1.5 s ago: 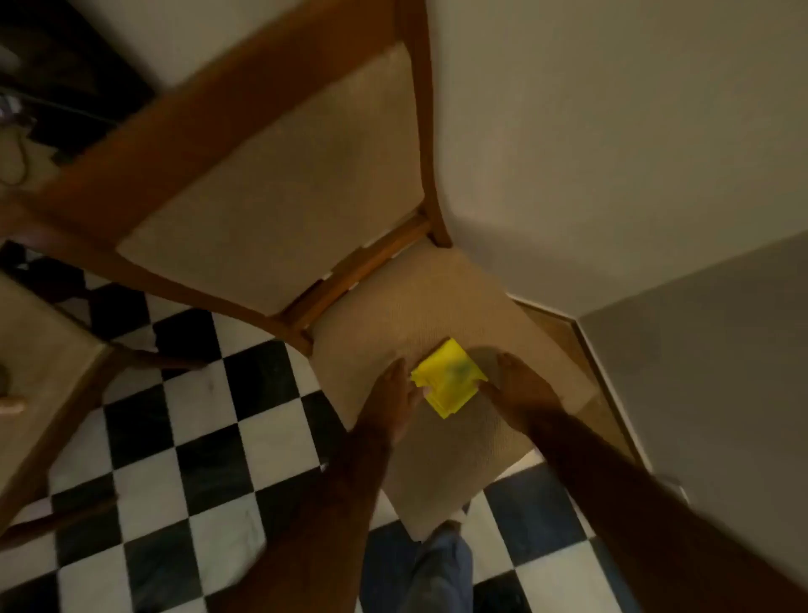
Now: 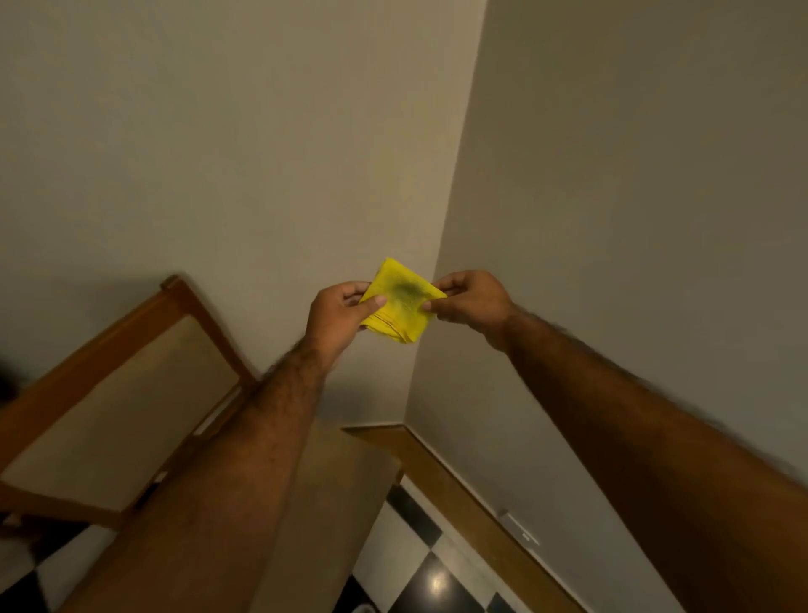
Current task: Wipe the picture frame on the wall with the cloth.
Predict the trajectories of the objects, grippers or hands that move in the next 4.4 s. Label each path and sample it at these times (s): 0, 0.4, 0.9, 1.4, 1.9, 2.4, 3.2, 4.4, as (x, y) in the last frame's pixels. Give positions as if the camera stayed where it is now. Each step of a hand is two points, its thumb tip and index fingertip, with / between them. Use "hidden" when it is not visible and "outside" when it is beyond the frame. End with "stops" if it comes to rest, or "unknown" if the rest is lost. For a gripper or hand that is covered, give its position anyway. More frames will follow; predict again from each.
folded yellow cloth: (403, 301) (561, 123) hidden hidden hidden hidden hidden hidden
left hand: (387, 298)/(387, 289) (536, 116)/(531, 108) unknown
right hand: (431, 308)/(436, 295) (617, 124)/(621, 106) unknown

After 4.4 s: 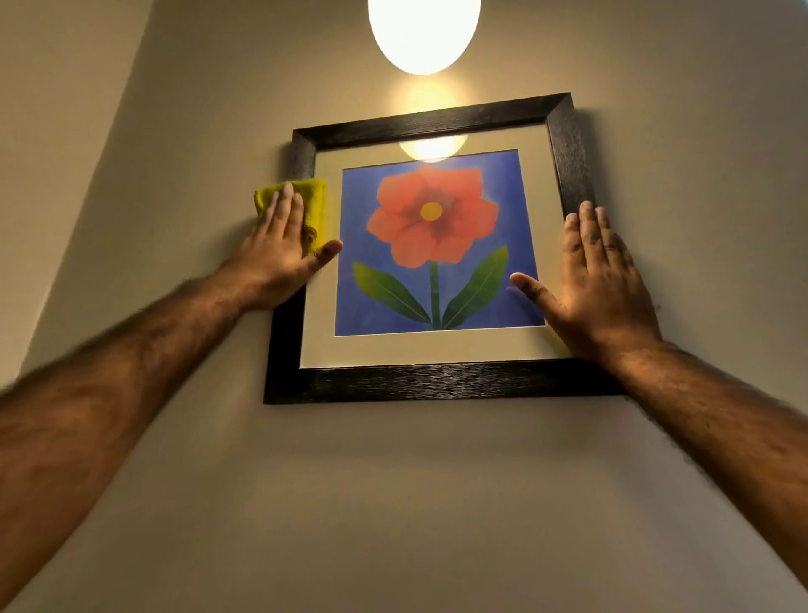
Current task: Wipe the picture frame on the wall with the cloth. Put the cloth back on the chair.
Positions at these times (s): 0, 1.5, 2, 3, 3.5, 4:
folded yellow cloth: (292, 215) (290, 309) (280, 313) outside hidden hidden
left hand: (338, 251)/(294, 202) (289, 294)/(288, 277) (272, 297)/(257, 281) outside unknown
right hand: (520, 275)/(582, 214) (519, 276)/(583, 215) (520, 276)/(582, 217) outside unknown

